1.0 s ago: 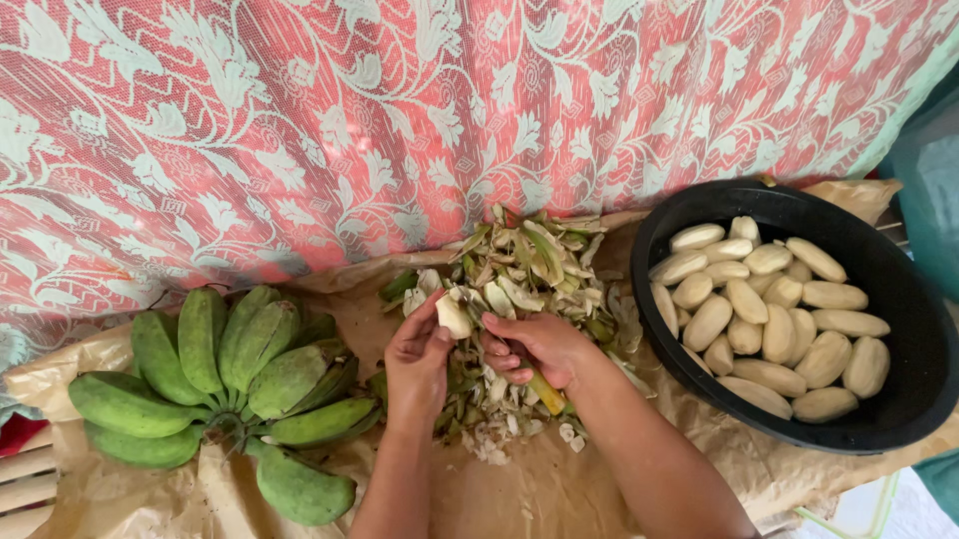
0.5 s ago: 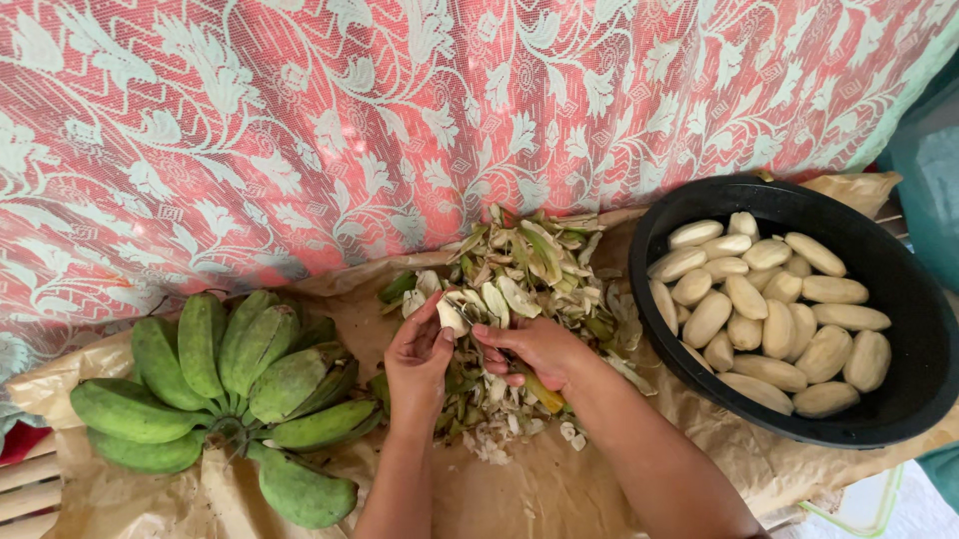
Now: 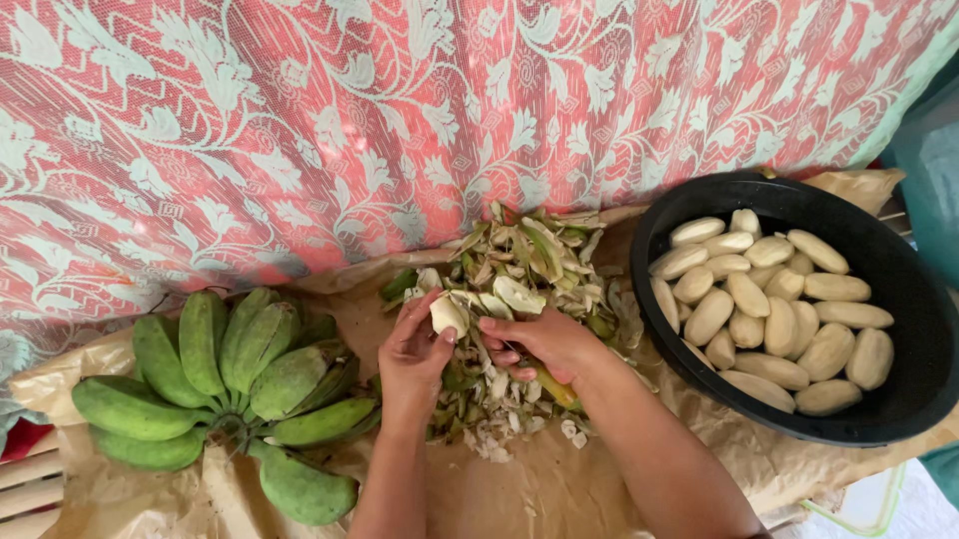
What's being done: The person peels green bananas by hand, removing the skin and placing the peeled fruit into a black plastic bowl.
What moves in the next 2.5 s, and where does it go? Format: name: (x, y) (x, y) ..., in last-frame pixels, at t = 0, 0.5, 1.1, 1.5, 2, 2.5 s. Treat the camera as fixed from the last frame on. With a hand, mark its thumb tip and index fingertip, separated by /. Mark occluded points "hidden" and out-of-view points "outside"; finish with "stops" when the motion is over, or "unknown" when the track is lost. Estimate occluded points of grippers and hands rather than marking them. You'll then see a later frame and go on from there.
partly peeled banana: (450, 314) (375, 305) (419, 303) (425, 308) (438, 308) (447, 307)
knife with yellow handle: (521, 355) (548, 269) (481, 341) (502, 354) stops
strip of banana peel: (485, 304) (579, 285) hidden hidden hidden hidden
left hand: (455, 330)/(441, 290) (366, 318)/(369, 292) (403, 320)/(409, 295) (411, 317)/(413, 288) (434, 321)/(425, 288) (452, 323)/(437, 285)
right hand: (485, 324)/(497, 333) (523, 275)/(533, 223) (450, 354)/(445, 282) (468, 332)/(457, 297) (464, 332)/(452, 295) (468, 334)/(461, 292)

